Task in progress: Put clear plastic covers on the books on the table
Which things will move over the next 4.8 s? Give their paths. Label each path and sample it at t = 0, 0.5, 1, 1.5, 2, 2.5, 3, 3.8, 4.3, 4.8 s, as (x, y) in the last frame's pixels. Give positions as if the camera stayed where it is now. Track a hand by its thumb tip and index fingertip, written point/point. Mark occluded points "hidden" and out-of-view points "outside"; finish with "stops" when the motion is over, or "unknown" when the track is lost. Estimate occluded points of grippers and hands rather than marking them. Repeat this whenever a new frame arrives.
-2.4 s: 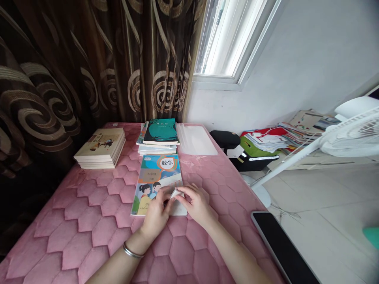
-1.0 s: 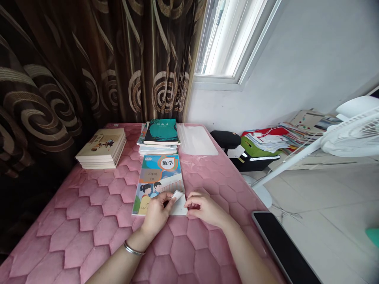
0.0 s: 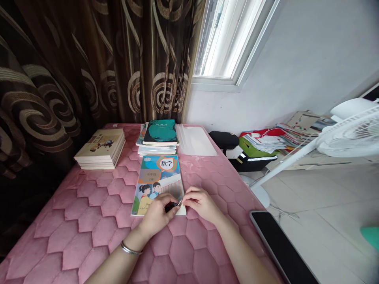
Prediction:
blue math textbook: (159, 184) (159, 184) (159, 183) (159, 183) (160, 185) (159, 185) (160, 184) (162, 178) (162, 175) (161, 175)
left hand: (179, 207)/(180, 206) (176, 214)/(182, 208) (175, 201)/(179, 208) (176, 213)/(182, 210) (149, 219)/(150, 206) (158, 216)/(159, 215) (139, 200)/(138, 201) (141, 160)/(139, 161) (141, 169)/(145, 163) (167, 196)/(174, 186)
right hand: (182, 198)/(182, 204) (185, 195)/(186, 200) (183, 198)/(181, 196) (180, 203)/(182, 202) (182, 217)/(184, 218) (162, 219)/(170, 215) (180, 219)/(179, 211) (189, 182)/(186, 177) (189, 181)/(185, 176) (178, 191)/(175, 188)

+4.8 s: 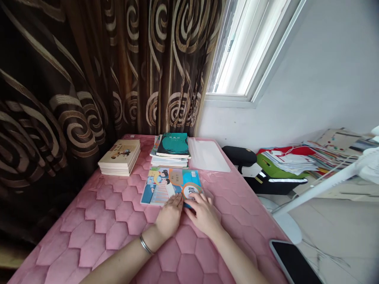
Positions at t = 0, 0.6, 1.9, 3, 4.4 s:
blue math textbook: (172, 186) (175, 187) (173, 186) (174, 186) (184, 198)
left hand: (178, 209)/(185, 199) (149, 202)/(153, 201) (176, 206)/(176, 206) (145, 201)/(155, 198) (164, 189)/(162, 184)
right hand: (189, 205)/(186, 201) (202, 207)/(198, 205) (188, 208)/(189, 203) (206, 207)/(200, 203) (203, 191)/(197, 194)

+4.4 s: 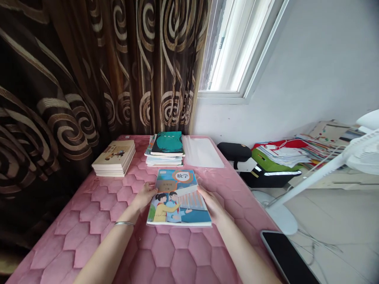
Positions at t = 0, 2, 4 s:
blue math textbook: (178, 196) (118, 234) (93, 209)
left hand: (158, 188)/(156, 183) (91, 229)/(96, 228) (105, 175)/(102, 172)
right hand: (195, 187)/(190, 191) (134, 232)/(138, 227) (121, 160)/(120, 164)

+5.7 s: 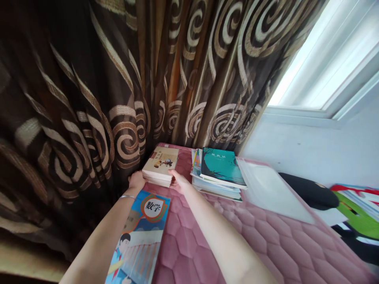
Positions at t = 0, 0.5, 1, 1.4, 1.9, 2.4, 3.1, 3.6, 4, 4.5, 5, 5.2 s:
blue math textbook: (141, 235) (131, 244) (136, 246) (136, 235) (131, 230) (133, 227) (136, 225) stops
clear plastic book cover: (274, 191) (274, 191) (274, 191) (274, 191) (274, 191) (274, 191) (274, 191) (276, 187) (313, 222) (260, 265) outside (274, 282)
left hand: (146, 180)/(144, 176) (122, 204)/(118, 205) unknown
right hand: (168, 172)/(167, 175) (176, 202)/(176, 206) (161, 253)/(155, 236) (157, 250)/(154, 232) (153, 268)/(152, 246) (225, 275)/(212, 268) (264, 229)/(255, 225) (269, 206)/(259, 196) (305, 253)/(289, 238) (304, 257)/(298, 248) outside/(277, 257) outside

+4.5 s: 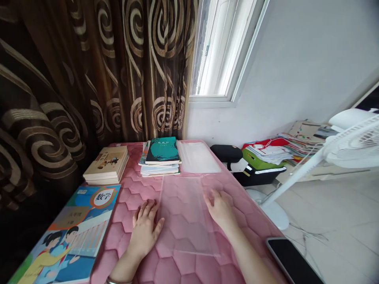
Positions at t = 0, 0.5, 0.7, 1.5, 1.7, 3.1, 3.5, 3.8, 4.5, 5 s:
clear plastic book cover: (186, 213) (182, 216) (173, 216) (178, 223) (178, 224) (170, 226) (169, 223) stops
teal paperback book: (163, 150) (163, 150) (163, 150) (163, 150) (163, 150) (163, 150) (163, 150) (163, 150) (161, 156) (170, 171)
left hand: (159, 218)/(158, 204) (153, 211)/(156, 220) (148, 206)/(153, 206) (124, 219)/(122, 208) (124, 223)/(122, 210) (142, 218)/(137, 202) (139, 213)/(137, 202) stops
right hand: (204, 195)/(205, 191) (191, 211)/(184, 201) (165, 270)/(154, 255) (220, 204)/(219, 203) (220, 206)/(219, 204) unknown

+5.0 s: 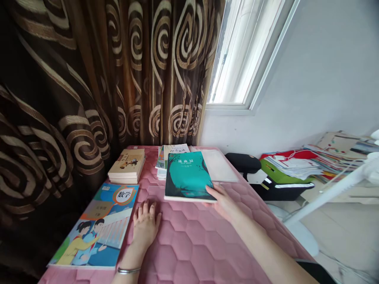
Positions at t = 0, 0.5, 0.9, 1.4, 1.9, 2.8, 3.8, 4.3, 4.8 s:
teal paperback book: (189, 176) (203, 203) (214, 225) (221, 226) stops
left hand: (156, 212)/(154, 203) (157, 212)/(155, 203) (158, 212)/(155, 202) (162, 214)/(160, 203) (204, 276)/(200, 230) (207, 281)/(199, 232) (207, 282)/(198, 232) stops

